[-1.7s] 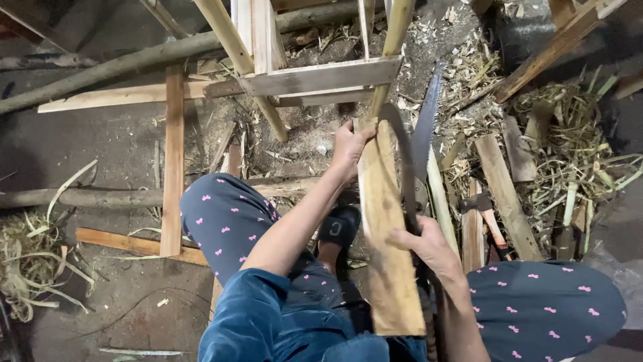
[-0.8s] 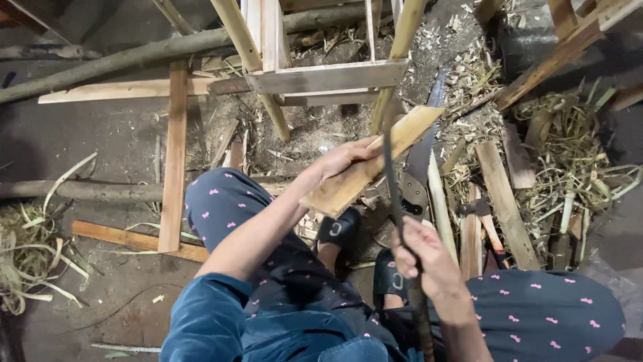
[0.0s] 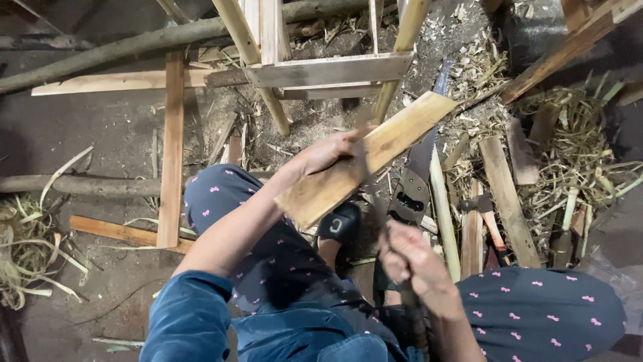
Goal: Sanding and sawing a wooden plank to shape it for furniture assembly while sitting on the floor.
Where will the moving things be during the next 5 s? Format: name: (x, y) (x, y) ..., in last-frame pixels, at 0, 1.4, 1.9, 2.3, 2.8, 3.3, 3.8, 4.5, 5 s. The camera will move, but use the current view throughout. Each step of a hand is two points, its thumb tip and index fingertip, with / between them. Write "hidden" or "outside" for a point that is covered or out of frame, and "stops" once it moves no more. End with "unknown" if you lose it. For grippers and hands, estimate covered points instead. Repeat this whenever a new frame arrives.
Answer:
short pale wooden plank: (367, 159) (348, 203) (355, 196) (361, 204) (354, 191) (336, 208) (332, 210) (320, 204) (321, 202)
curved billhook knife: (394, 241) (459, 221) (471, 231) (443, 227) (400, 237) (417, 233) (438, 225) (409, 233) (408, 232)
left hand: (356, 153)/(374, 128) (335, 200)/(355, 173) (354, 195)/(374, 189) (362, 180)/(383, 200) (353, 184)/(366, 204) (346, 185)/(350, 207) (357, 191)/(368, 207) (341, 184)/(356, 165) (336, 174)/(350, 153)
right hand: (390, 237)/(387, 247) (468, 193)/(460, 203) (480, 203)/(469, 211) (450, 202)/(437, 211) (397, 224)/(389, 222) (419, 209)/(408, 222) (441, 195)/(428, 211) (410, 210)/(399, 214) (406, 208)/(395, 226)

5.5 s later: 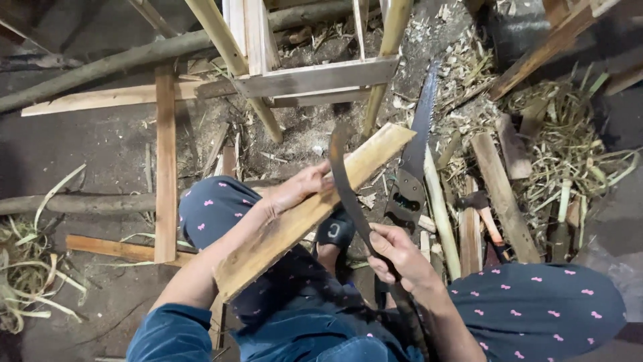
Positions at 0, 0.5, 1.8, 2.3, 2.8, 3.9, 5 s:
short pale wooden plank: (315, 208) (315, 208) (311, 220) (301, 217) (309, 215) (305, 216) (346, 226)
curved billhook knife: (378, 249) (375, 241) (446, 226) (414, 229) (381, 237) (377, 236) (389, 261)
left hand: (334, 186)/(348, 164) (336, 185)/(351, 168) (324, 202)/(350, 174) (319, 187)/(347, 165) (340, 184)/(355, 165) (338, 177)/(352, 156) (369, 207)/(387, 163)
right hand: (371, 227)/(363, 246) (371, 229)/(364, 245) (450, 198)/(443, 212) (457, 222)/(416, 234) (396, 215)/(382, 229) (380, 233)/(378, 221) (393, 206)/(423, 188)

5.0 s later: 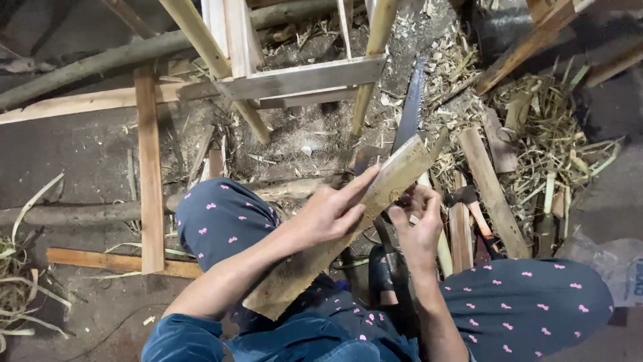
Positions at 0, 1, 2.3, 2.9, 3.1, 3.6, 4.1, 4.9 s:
short pale wooden plank: (339, 229) (337, 220) (314, 217) (295, 222) (300, 223) (297, 226) (296, 221) (285, 229)
curved billhook knife: (390, 256) (390, 256) (372, 252) (399, 231) (381, 238) (393, 232) (394, 231) (382, 235)
left hand: (361, 209)/(378, 165) (350, 198)/(353, 155) (327, 178)/(340, 169) (336, 176)/(354, 163) (340, 184)/(355, 178) (339, 190)/(356, 185) (340, 187)/(356, 175) (330, 185)/(342, 161)
right hand: (385, 207)/(413, 187) (397, 195)/(409, 185) (362, 218)/(371, 213) (399, 207)/(389, 208) (375, 215)/(367, 214) (388, 207)/(384, 201) (393, 211)/(391, 204) (381, 217)/(380, 208)

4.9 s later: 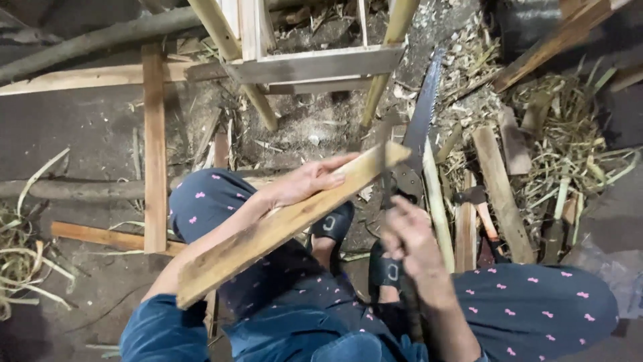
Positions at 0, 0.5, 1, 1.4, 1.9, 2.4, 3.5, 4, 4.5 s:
short pale wooden plank: (295, 218) (293, 213) (310, 194) (336, 144) (372, 208) (343, 195) stops
curved billhook knife: (396, 231) (434, 226) (436, 229) (425, 232) (442, 223) (429, 230) (335, 268) (360, 237) (362, 238)
left hand: (344, 176)/(358, 152) (346, 179)/(368, 162) (325, 134)/(326, 130) (348, 151)/(345, 125) (345, 161)/(379, 198) (356, 165)/(369, 150) (368, 164)/(364, 187) (364, 176)/(366, 187) (370, 169)/(362, 184)
right hand: (395, 212)/(394, 202) (437, 192)/(429, 183) (421, 204)/(430, 180) (406, 206)/(414, 166) (422, 206)/(429, 179) (433, 199)/(421, 193) (335, 261)/(320, 251) (355, 231)/(346, 230) (357, 233)/(352, 241)

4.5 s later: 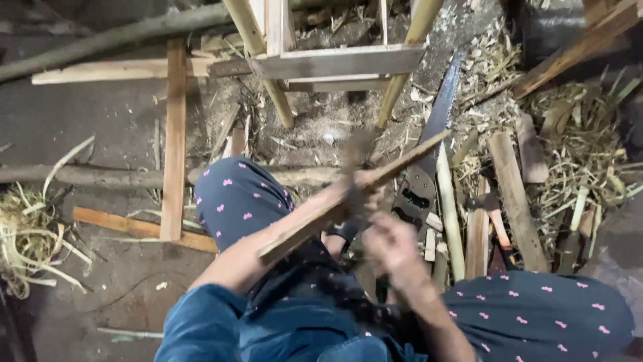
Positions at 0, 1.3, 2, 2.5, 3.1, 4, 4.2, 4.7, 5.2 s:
short pale wooden plank: (354, 197) (357, 199) (350, 204) (351, 199) (351, 206) (339, 203) (344, 198) (345, 199) (345, 191)
curved billhook knife: (370, 237) (408, 234) (398, 227) (369, 244) (389, 236) (421, 229) (372, 238) (383, 234) (343, 263)
left hand: (378, 171)/(370, 186) (376, 179)/(367, 196) (371, 188)/(365, 193) (369, 174)/(376, 168) (375, 179)/(374, 191) (357, 185)/(364, 190) (369, 180)/(381, 174) (366, 161)/(376, 167) (362, 162)/(377, 157)
right hand: (365, 233)/(359, 241) (407, 206)/(399, 220) (390, 204)/(423, 164) (371, 232)/(411, 186) (385, 210)/(412, 169) (419, 198)/(407, 205) (368, 231)/(362, 230) (367, 235)/(359, 227) (339, 261)/(339, 260)

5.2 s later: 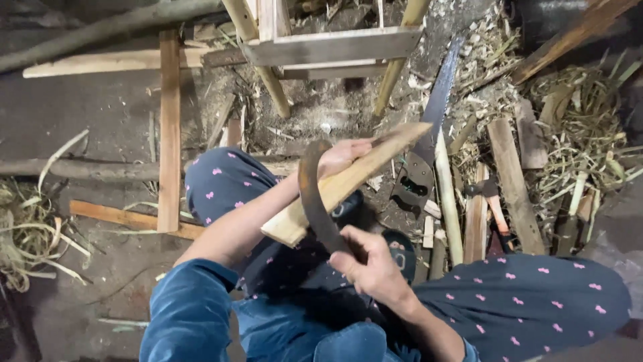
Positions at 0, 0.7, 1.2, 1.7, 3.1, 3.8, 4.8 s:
short pale wooden plank: (347, 182) (349, 176) (347, 173) (344, 182) (344, 170) (343, 174) (389, 216)
curved billhook knife: (344, 253) (344, 247) (390, 221) (378, 225) (437, 221) (441, 217) (451, 226)
left hand: (364, 152)/(379, 147) (360, 158)/(374, 145) (367, 147)/(381, 138) (367, 151)/(373, 140) (370, 144)/(376, 146) (367, 135)/(362, 147) (383, 175)/(400, 175)
right hand: (339, 252)/(339, 251) (348, 245)/(350, 241) (382, 207)/(377, 211) (361, 218)/(357, 222) (441, 185)/(430, 199) (448, 190)/(434, 200) (461, 188)/(445, 184)

